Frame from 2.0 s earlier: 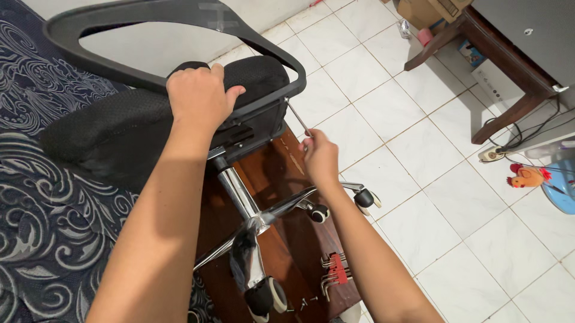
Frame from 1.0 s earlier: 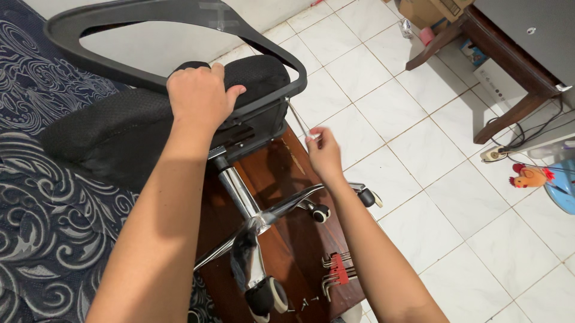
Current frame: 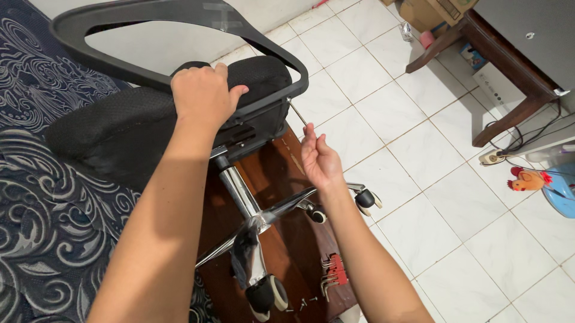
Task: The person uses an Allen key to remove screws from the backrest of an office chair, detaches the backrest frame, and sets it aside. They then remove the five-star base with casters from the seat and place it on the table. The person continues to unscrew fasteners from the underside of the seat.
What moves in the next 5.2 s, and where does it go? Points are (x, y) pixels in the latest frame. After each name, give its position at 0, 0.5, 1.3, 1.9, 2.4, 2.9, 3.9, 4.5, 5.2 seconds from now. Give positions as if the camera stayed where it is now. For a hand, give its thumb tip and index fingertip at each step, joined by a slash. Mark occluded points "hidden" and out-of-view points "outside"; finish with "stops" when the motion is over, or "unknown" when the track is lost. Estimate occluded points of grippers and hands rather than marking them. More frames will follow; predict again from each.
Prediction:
black plastic loop frame: (180, 56) (184, 54) (185, 50) (185, 47) (187, 47) (173, 55) (119, 105) (149, 72) (179, 54)
long metal Allen key: (299, 116) (304, 119) (304, 119) (303, 119) (303, 119) (293, 123) (251, 148) (279, 133) (305, 117)
silver screw: (288, 100) (290, 99) (291, 99) (290, 97) (293, 97) (278, 100) (233, 131) (265, 112) (293, 97)
left hand: (245, 92)/(215, 82) (246, 90)/(218, 80) (248, 89)/(219, 79) (249, 86)/(220, 77) (251, 87)/(222, 77) (231, 94)/(203, 83) (176, 138)/(145, 126) (215, 107)/(185, 99) (250, 87)/(220, 78)
right hand: (321, 132)/(307, 126) (314, 136)/(306, 138) (316, 135)/(315, 126) (306, 138)/(308, 134) (308, 137)/(312, 142) (310, 136)/(304, 139) (273, 161)/(266, 162) (286, 149)/(281, 156) (323, 134)/(331, 130)

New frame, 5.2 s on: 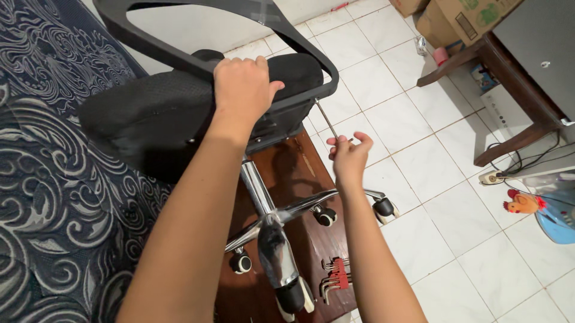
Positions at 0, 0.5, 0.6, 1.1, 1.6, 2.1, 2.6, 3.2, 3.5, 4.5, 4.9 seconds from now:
black plastic loop frame: (217, 49) (212, 48) (212, 49) (213, 53) (213, 57) (217, 70) (211, 63) (119, 86) outside outside hidden
long metal Allen key: (327, 121) (324, 119) (322, 121) (325, 124) (323, 119) (323, 120) (331, 124) (361, 126) (342, 170) outside hidden
silver screw: (316, 100) (314, 99) (314, 99) (312, 107) (313, 105) (313, 108) (323, 110) (345, 123) (273, 219) hidden hidden
left hand: (282, 87)/(254, 76) (278, 86)/(252, 78) (279, 87)/(252, 78) (277, 87)/(251, 77) (263, 119)/(271, 62) (249, 124)/(244, 84) (246, 131)/(244, 97) (210, 183)/(166, 140) (138, 306)/outside unknown
right hand: (344, 138)/(351, 135) (341, 134)/(334, 127) (330, 145)/(334, 131) (341, 133)/(325, 135) (337, 132)/(327, 139) (337, 133)/(327, 140) (343, 136)/(332, 144) (390, 149)/(376, 149) (386, 197)/(370, 192) outside unknown

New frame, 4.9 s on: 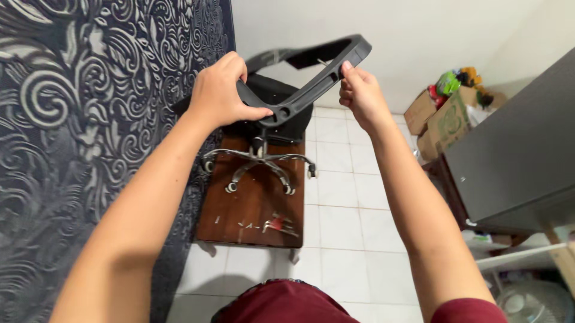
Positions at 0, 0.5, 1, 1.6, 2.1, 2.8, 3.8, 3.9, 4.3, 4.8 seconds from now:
black plastic loop frame: (279, 81) (316, 133) (304, 141) (274, 166) (266, 181) (233, 212) (223, 218) (223, 219) (225, 222) (247, 182)
long metal Allen key: (324, 64) (368, 71) (413, 79) (328, 131) (310, 142) hidden hidden (268, 223) hidden hidden
silver screw: hidden (379, 94) (360, 101) (329, 145) (320, 179) (313, 207) (284, 218) (282, 219) (274, 222) hidden
left hand: (267, 111)/(237, 82) (308, 138)/(278, 118) (299, 138)/(266, 122) (271, 173)/(244, 147) (263, 186)/(240, 165) (231, 199)/(211, 203) (207, 220)/(201, 229) (206, 223)/(201, 232) (206, 225)/(200, 235) (198, 182)/(204, 191)
right hand: (347, 62)/(348, 79) (375, 104)/(360, 109) (367, 109)/(371, 91) (329, 145)/(328, 141) (319, 156)/(318, 154) (307, 211)/(309, 208) (264, 223)/(263, 221) (273, 222)/(274, 220) (285, 235)/(286, 222) (269, 210)/(266, 199)

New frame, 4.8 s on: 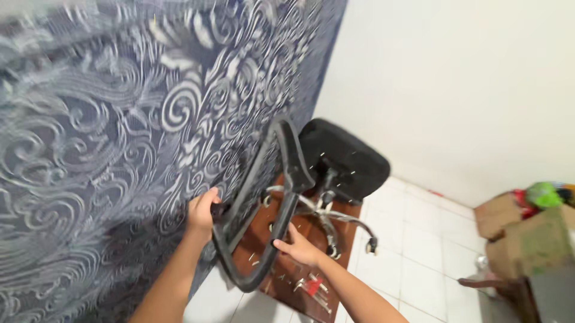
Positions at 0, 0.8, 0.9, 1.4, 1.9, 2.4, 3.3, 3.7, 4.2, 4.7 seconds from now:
black plastic loop frame: (262, 205) (431, 183) (474, 195) (533, 215) (566, 190) outside (539, 54) (490, 53) (446, 41) (395, 76)
left hand: (212, 191)/(216, 202) (335, 159)/(348, 187) (370, 166)/(394, 193) (452, 165)/(451, 171) (517, 124)/(509, 147) outside/(570, 103) (523, 28)/(516, 50) (522, 19)/(503, 33) (453, 28)/(440, 29) (400, 87)/(384, 91)
right hand: (277, 242)/(278, 228) (470, 249)/(466, 249) (528, 264)/(524, 256) outside outside outside (564, 64)/(529, 76) (488, 63)/(471, 73) (453, 52)/(449, 55) (406, 71)/(399, 70)

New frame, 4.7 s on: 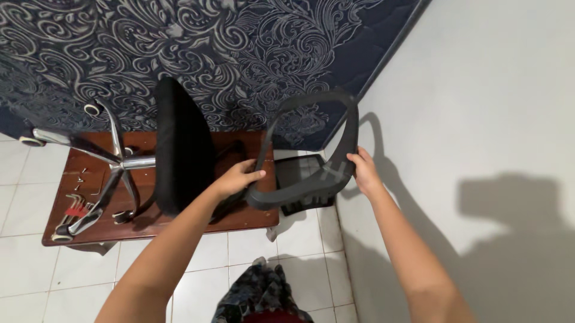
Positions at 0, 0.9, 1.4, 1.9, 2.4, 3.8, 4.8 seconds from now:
black plastic loop frame: (304, 151) (334, 159) (363, 186) (378, 194) (387, 192) (376, 189) (340, 227)
left hand: (264, 173)/(260, 162) (291, 186)/(291, 182) (337, 198)/(337, 195) (380, 210)/(379, 202) (385, 212)/(384, 206) (369, 205)/(364, 198) (315, 181)/(307, 173)
right hand: (349, 155)/(347, 146) (340, 162)/(351, 152) (368, 198)/(374, 190) (383, 209)/(389, 204) (396, 208)/(400, 202) (373, 207)/(382, 201) (350, 215)/(361, 205)

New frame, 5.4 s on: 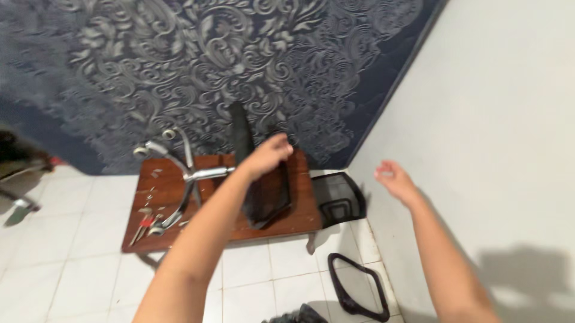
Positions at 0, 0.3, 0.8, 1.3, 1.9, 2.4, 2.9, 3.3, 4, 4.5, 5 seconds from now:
office chair with chrome wheeled base: (234, 172) (234, 172) (234, 172) (223, 155) (214, 158) (211, 160) (207, 140) (201, 144) (227, 145) (249, 145) (263, 151)
left hand: (290, 148)/(286, 136) (213, 141)/(209, 128) (170, 146)/(166, 142) (173, 174)/(168, 176) (188, 198)/(191, 204) (193, 199)/(191, 211) (202, 171)/(198, 179) (197, 160)/(189, 168) (230, 157)/(223, 155) (285, 162)/(273, 162) (305, 169)/(294, 169)
right hand: (375, 174)/(382, 162) (327, 150)/(329, 135) (279, 127)/(278, 119) (239, 137)/(247, 120) (185, 137)/(182, 120) (165, 147)/(162, 135) (184, 115)/(181, 101) (198, 96)/(195, 79) (246, 96)/(242, 80) (291, 110)/(287, 98) (309, 122)/(304, 113)

